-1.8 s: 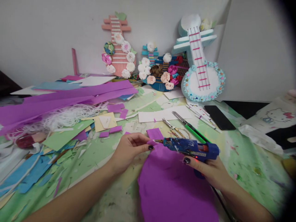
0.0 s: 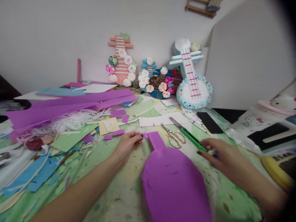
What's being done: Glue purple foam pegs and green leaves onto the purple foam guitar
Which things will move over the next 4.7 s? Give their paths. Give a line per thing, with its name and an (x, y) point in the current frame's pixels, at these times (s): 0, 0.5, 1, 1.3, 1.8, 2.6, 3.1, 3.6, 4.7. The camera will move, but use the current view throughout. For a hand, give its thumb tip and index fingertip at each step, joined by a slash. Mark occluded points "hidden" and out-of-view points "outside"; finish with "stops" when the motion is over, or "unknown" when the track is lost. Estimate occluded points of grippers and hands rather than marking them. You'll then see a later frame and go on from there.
purple foam guitar: (174, 182) (175, 185) (162, 184) (162, 186) stops
small purple foam peg: (144, 136) (143, 134) (147, 138) (149, 140) (149, 140) (149, 140) stops
left hand: (144, 136)/(143, 137) (144, 135)/(142, 134) (147, 137)/(144, 137) (148, 140)/(145, 140) (148, 140)/(146, 139) (148, 140)/(145, 141) (150, 141)/(146, 141) (149, 141)/(146, 141) (149, 143)/(147, 142)
right hand: (200, 152)/(201, 148) (161, 153)/(162, 147) (167, 157)/(159, 144) (168, 159)/(159, 146) (167, 160)/(158, 147) (167, 160)/(157, 145) stops

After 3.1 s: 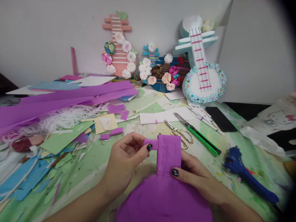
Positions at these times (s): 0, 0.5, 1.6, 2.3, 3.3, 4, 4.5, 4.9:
left hand: (151, 146)/(147, 145) (150, 145)/(147, 146) (151, 148)/(147, 147) (151, 146)/(149, 147) (154, 146)/(152, 147) (150, 139)/(152, 144) (155, 143)/(155, 146) (155, 144)/(156, 146)
right hand: (173, 171)/(161, 150) (173, 171)/(162, 150) (173, 170)/(161, 150) (174, 162)/(162, 148) (171, 156)/(159, 149) (173, 156)/(162, 145) stops

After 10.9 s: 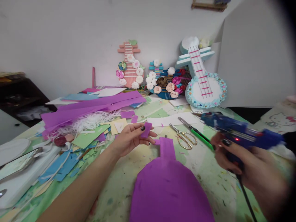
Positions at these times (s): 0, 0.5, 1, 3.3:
blue hot glue gun: hidden (198, 137) (196, 145) (195, 150)
small purple foam peg: (146, 130) (153, 135) stops
left hand: (146, 129)/(151, 128) (154, 138)/(155, 133) (153, 137)/(152, 129) (154, 138)/(152, 133)

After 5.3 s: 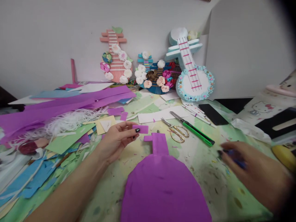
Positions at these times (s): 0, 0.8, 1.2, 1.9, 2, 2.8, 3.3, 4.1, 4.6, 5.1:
blue hot glue gun: (235, 158) (228, 156) stops
purple foam guitar: (163, 185) (161, 173) (161, 172) stops
small purple foam peg: (148, 138) (147, 129) (147, 131) stops
small purple foam peg: (141, 129) (140, 139) (143, 142) stops
left hand: (140, 131)/(138, 126) (140, 139)/(137, 137) (143, 143)/(138, 141) (143, 142)/(138, 141) (144, 142)/(138, 141) stops
right hand: (209, 151)/(210, 149) (164, 145)/(164, 145) (165, 148)/(165, 149) (165, 148)/(167, 152) (165, 149)/(167, 152) (165, 150)/(166, 153) stops

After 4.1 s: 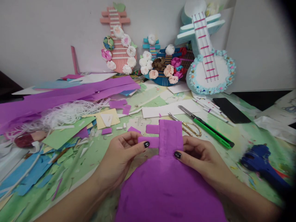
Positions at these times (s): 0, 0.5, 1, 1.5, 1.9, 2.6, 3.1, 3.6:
purple foam guitar: (170, 184) (170, 184) (170, 184) (169, 185) (168, 186) (166, 189) (164, 189) (166, 186)
small purple foam peg: (153, 129) (152, 129) (152, 129) (152, 130) (150, 132) (147, 134) (146, 136) (151, 132)
small purple foam peg: (149, 142) (149, 142) (148, 143) (148, 144) (146, 146) (143, 149) (141, 151) (147, 144)
left hand: (151, 144)/(143, 140) (151, 143)/(142, 139) (151, 144)/(142, 142) (150, 143)/(148, 140) (150, 145)/(147, 148) (143, 134)/(143, 135) (144, 136)/(141, 138) (125, 120)/(127, 121)
right hand: (174, 154)/(175, 155) (175, 154)/(175, 156) (175, 155)/(174, 157) (176, 156)/(174, 155) (174, 158)/(172, 157) (171, 161)/(170, 161) (170, 163)/(171, 164) (172, 156)/(172, 156)

